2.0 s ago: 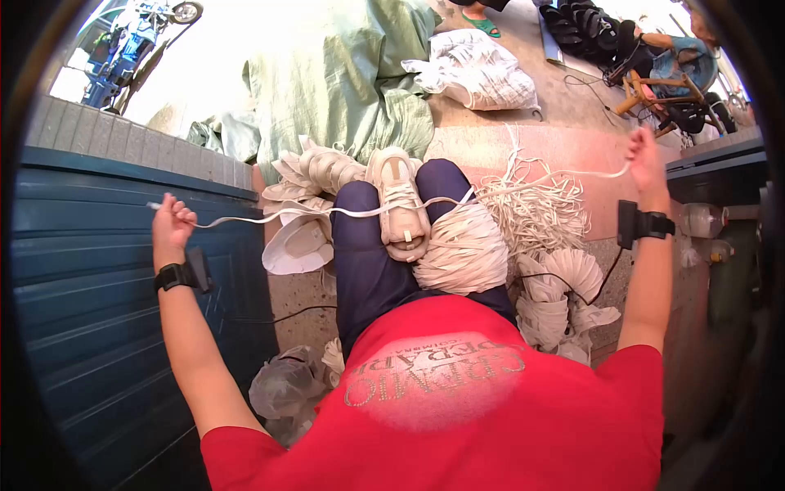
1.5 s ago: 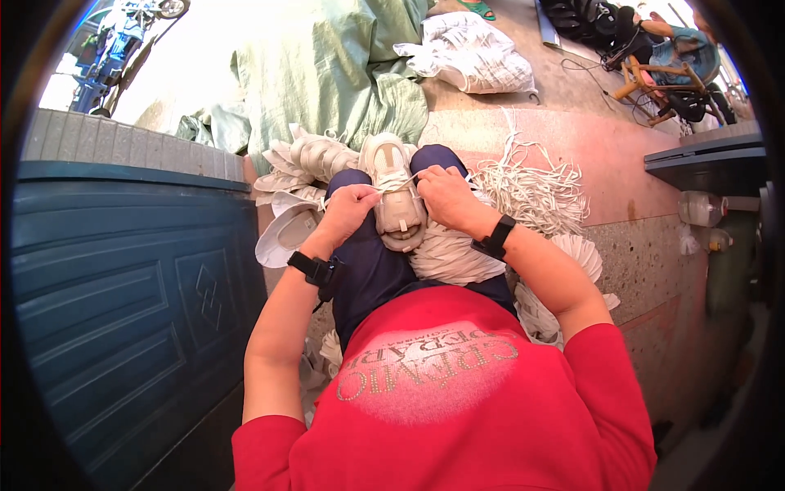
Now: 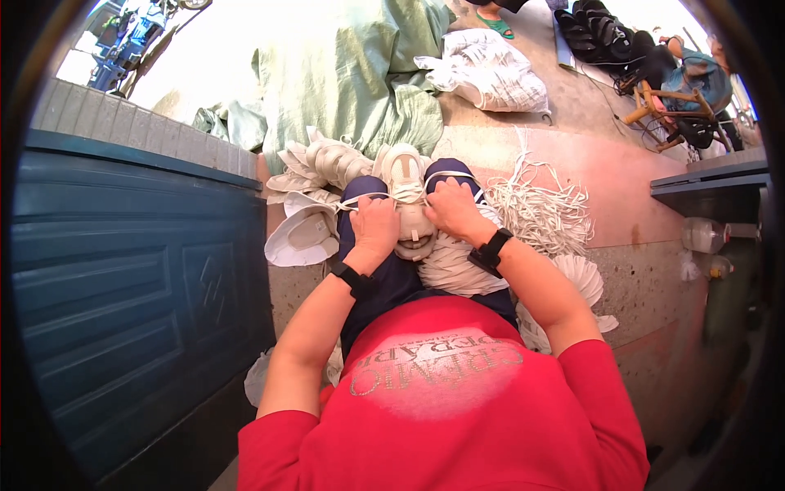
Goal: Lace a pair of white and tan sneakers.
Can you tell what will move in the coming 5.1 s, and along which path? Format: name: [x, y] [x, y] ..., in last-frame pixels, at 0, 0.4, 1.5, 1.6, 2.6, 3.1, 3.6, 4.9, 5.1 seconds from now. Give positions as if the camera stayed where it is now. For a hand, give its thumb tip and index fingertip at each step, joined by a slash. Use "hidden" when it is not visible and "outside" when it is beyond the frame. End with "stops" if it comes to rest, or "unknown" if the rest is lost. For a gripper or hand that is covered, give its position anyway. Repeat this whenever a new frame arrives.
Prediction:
white flat shoelace: [407, 193] [416, 193] [412, 200] [415, 199] [405, 205] [413, 197] [425, 202] [406, 198] [404, 202]
left hand: [398, 213]/[392, 212] [413, 202]/[410, 200] [397, 183]/[401, 177] [381, 195]/[388, 188] [363, 197]/[360, 196] [401, 184]/[394, 193] [408, 179]/[409, 194] [402, 217]/[398, 213] [402, 216]/[397, 211]
right hand: [428, 214]/[436, 208] [426, 208]/[429, 205] [737, 131]/[730, 139] [661, 106]/[654, 118] [518, 91]/[546, 123] unknown

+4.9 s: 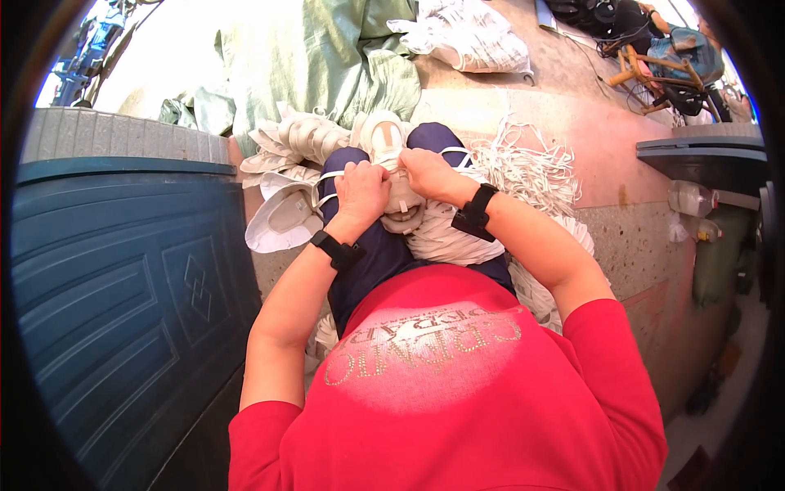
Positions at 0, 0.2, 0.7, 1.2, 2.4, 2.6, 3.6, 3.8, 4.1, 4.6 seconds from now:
left hand: [387, 185]/[383, 181] [387, 184]/[381, 179] [377, 177]/[372, 178] [374, 179]/[375, 164] [381, 176]/[378, 180] [387, 178]/[382, 182] [391, 177]/[384, 162] [395, 174]/[389, 168] [386, 166]/[383, 166] [132, 206]/[138, 197]
right hand: [409, 174]/[405, 169] [401, 170]/[398, 161] [408, 175]/[405, 164] [411, 158]/[404, 160] [414, 153]/[410, 158] [410, 155]/[406, 162] [419, 171]/[409, 149] [410, 178]/[402, 155] [418, 173]/[409, 162] [634, 191]/[636, 192]

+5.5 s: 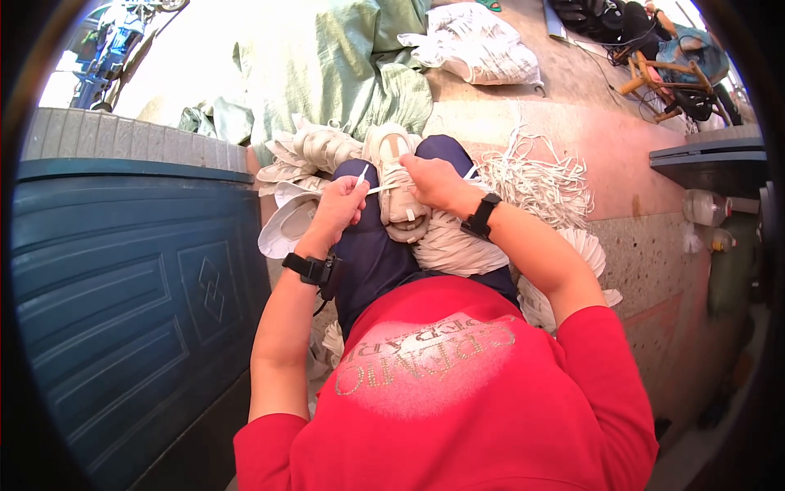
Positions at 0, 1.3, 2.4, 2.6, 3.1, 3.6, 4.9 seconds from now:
white flat shoelace: [395, 182] [405, 179] [426, 187] [420, 185] [403, 182] [403, 171] [392, 187]
left hand: [366, 185]/[367, 191] [405, 181]/[400, 179] [420, 171]/[416, 163] [410, 172]/[408, 166] [405, 195]/[401, 194] [397, 177]/[394, 173] [120, 209]/[125, 192]
right hand: [411, 183]/[406, 168] [419, 176]/[417, 164] [419, 173]/[420, 161] [418, 175]/[419, 161] [421, 165]/[416, 150] [402, 175]/[393, 171] [417, 173]/[424, 170]

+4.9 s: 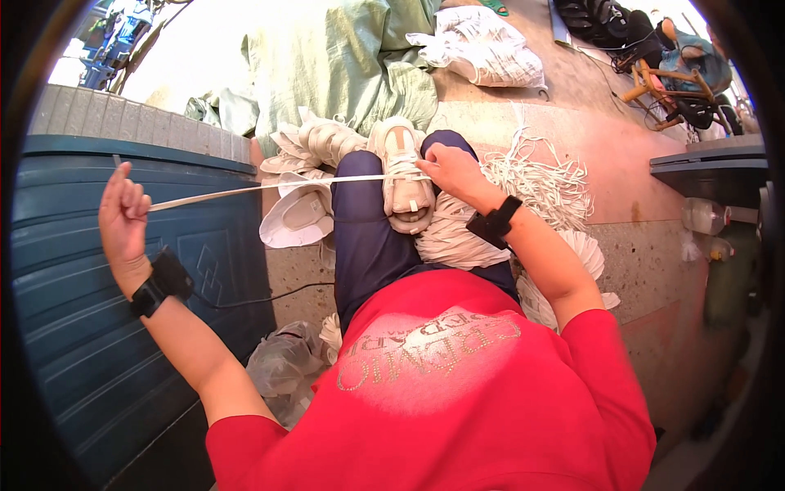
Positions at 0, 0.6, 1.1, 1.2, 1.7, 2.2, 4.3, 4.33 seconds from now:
white flat shoelace: [402, 174] [406, 171] [407, 170] [406, 172] [406, 165] [428, 160] [402, 176] [408, 172]
left hand: [130, 177]/[136, 160] [381, 181]/[379, 182] [384, 185]/[384, 185] [388, 186]/[383, 186] [392, 173]/[385, 175] [426, 162]/[424, 150] [376, 175]/[376, 175] [385, 173]/[385, 172]
right hand: [425, 165]/[432, 163] [438, 186]/[435, 185] [436, 178]/[436, 179] [436, 180]/[435, 180] [433, 177]/[432, 172] [422, 190]/[423, 186] [563, 42]/[577, 81] [638, 22]/[644, 63]

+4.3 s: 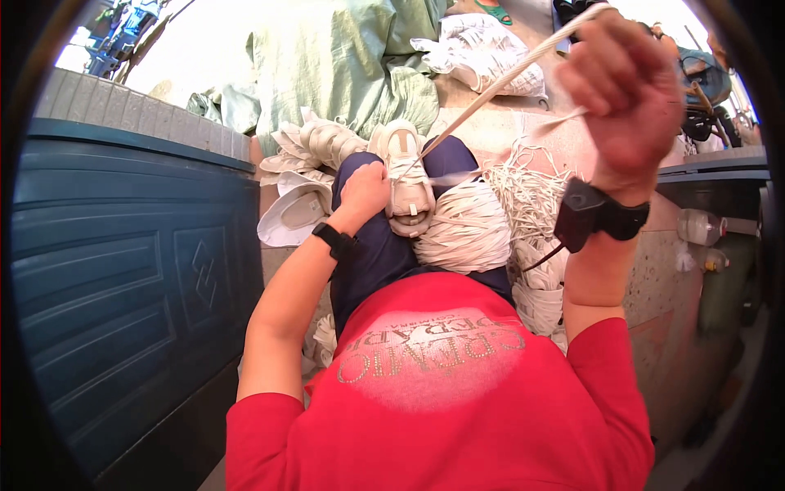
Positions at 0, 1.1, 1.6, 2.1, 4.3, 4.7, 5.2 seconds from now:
white and tan sneaker: [407, 179] [402, 180] [402, 180] [402, 180] [408, 171] [408, 212] [403, 180]
left hand: [381, 177]/[382, 175] [298, 164]/[298, 168] [369, 193]/[366, 195] [375, 192]/[372, 196] [396, 156]/[394, 145] [430, 168]/[432, 146] [376, 186]/[383, 175]
right hand: [635, 29]/[640, 69] [443, 190]/[444, 190] [436, 191]/[436, 190] [430, 185]/[431, 181] [402, 201]/[401, 196] [458, 110]/[468, 98] [647, 79]/[631, 75]

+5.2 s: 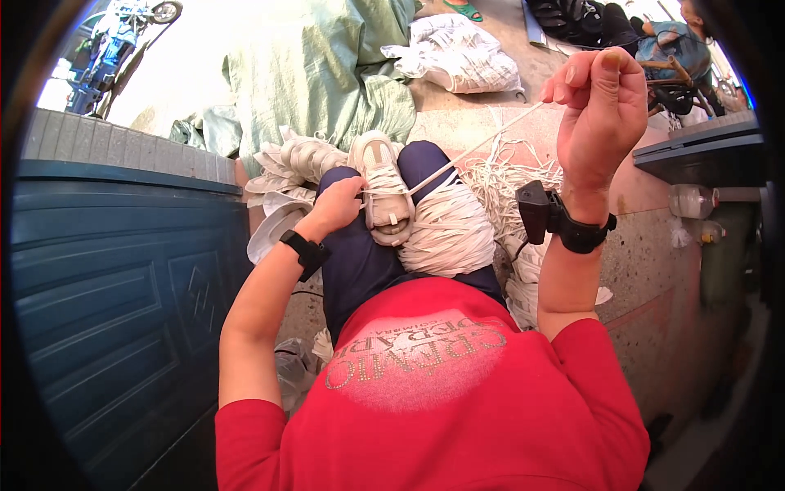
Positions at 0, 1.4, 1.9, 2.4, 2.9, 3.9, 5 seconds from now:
white flat shoelace: [388, 190] [418, 193] [380, 183] [374, 192] [382, 189] [386, 182] [383, 190]
left hand: [358, 196]/[365, 185] [415, 181]/[408, 182] [359, 198]/[360, 195] [353, 205]/[349, 205] [347, 196]/[345, 196] [296, 130]/[305, 133] [354, 209]/[350, 213]
right hand: [610, 59]/[593, 57] [532, 127]/[503, 109] [391, 199]/[395, 196] [380, 205]/[385, 204] [418, 150]/[436, 167] [538, 78]/[532, 81] [417, 202]/[417, 198]

